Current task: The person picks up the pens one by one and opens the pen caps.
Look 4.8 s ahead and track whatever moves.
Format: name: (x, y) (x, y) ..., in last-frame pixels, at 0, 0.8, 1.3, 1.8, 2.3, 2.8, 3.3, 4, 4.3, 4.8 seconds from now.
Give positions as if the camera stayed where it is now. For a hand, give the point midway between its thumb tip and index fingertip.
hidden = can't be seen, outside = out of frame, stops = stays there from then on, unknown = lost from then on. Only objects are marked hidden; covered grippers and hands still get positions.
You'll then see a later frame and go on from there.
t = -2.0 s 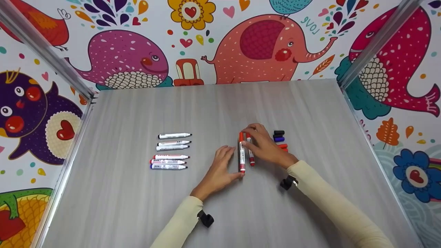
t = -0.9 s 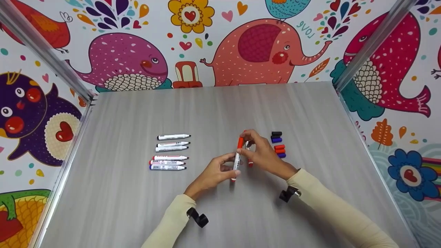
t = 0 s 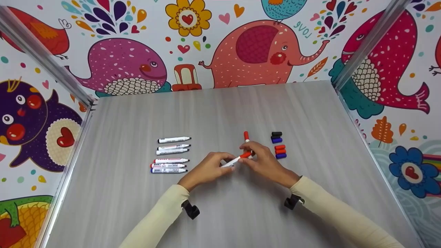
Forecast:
red and white marker pen: (229, 164) (230, 161) (232, 161) (235, 162) (236, 163) (238, 161) (239, 162) (239, 166) (237, 168) (215, 167)
red marker cap: (245, 156) (246, 160) (245, 160) (246, 161) (245, 163) (244, 162) (244, 163) (245, 166) (248, 169) (251, 167)
left hand: (236, 168) (236, 166) (238, 166) (239, 168) (241, 170) (240, 167) (240, 169) (241, 172) (239, 171) (224, 172)
right hand: (239, 158) (238, 165) (238, 166) (239, 168) (241, 169) (241, 168) (241, 169) (243, 172) (244, 173) (248, 173)

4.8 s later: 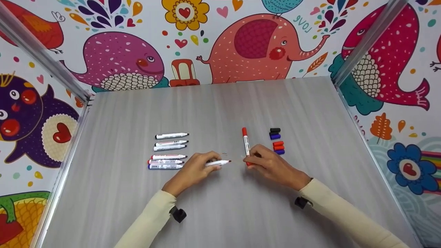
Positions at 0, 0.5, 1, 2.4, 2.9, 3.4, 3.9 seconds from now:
red and white marker pen: (213, 163) (200, 169) (190, 171) (171, 175) stops
red marker cap: (249, 163) (255, 161) (264, 159) (281, 161) stops
left hand: (222, 168) (208, 174) (195, 175) (177, 179) stops
right hand: (246, 170) (254, 167) (262, 166) (279, 166) stops

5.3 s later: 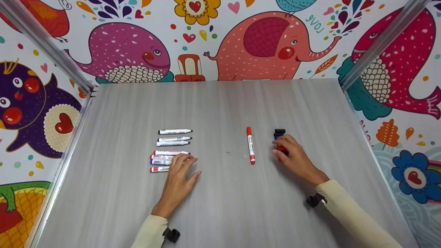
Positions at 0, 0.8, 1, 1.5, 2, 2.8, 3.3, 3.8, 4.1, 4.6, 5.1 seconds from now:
red and white marker pen: (251, 149) (251, 149) (251, 149) (251, 149) (251, 149) (251, 149) (250, 150) (250, 152) (251, 154) (253, 159) (247, 158)
left hand: (198, 169) (225, 168) (231, 167) (241, 166) (246, 162) (251, 159) (253, 158) (252, 159) (252, 158) (255, 163) (254, 162)
right hand: (272, 151) (261, 143) (258, 142) (253, 139) (251, 136) (248, 136) (246, 137) stops

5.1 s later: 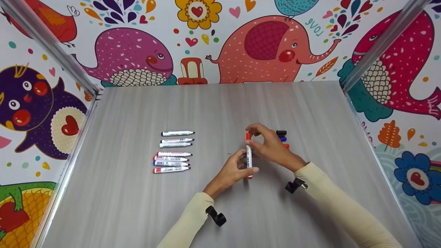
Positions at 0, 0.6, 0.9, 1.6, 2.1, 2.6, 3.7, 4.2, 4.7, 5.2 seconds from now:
red and white marker pen: (249, 158) (241, 163) (239, 163) (236, 164) (236, 163) (239, 163) (241, 164) (241, 164) (235, 166) (223, 156)
red marker cap: (248, 136) (253, 148) (253, 151) (253, 158) (251, 161) (250, 163) (248, 165) (248, 166) (253, 165) (257, 154)
left hand: (255, 163) (247, 169) (246, 169) (244, 169) (242, 169) (243, 168) (240, 171) (241, 170) (239, 169) (230, 162)
right hand: (245, 140) (247, 151) (246, 154) (247, 163) (246, 168) (244, 169) (244, 170) (244, 171) (249, 167) (253, 160)

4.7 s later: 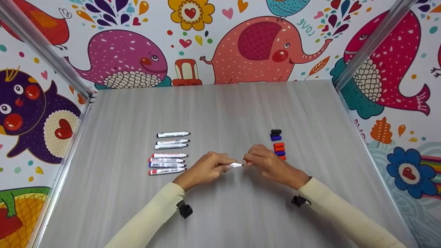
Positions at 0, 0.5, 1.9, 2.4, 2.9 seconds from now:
red and white marker pen: (231, 165) (219, 156) (182, 137) (170, 131) (171, 133)
red marker cap: (249, 164) (252, 153) (268, 134) (275, 129) (274, 128)
left hand: (235, 169) (226, 162) (187, 141) (175, 135) (177, 137)
right hand: (245, 166) (248, 159) (267, 138) (274, 132) (275, 131)

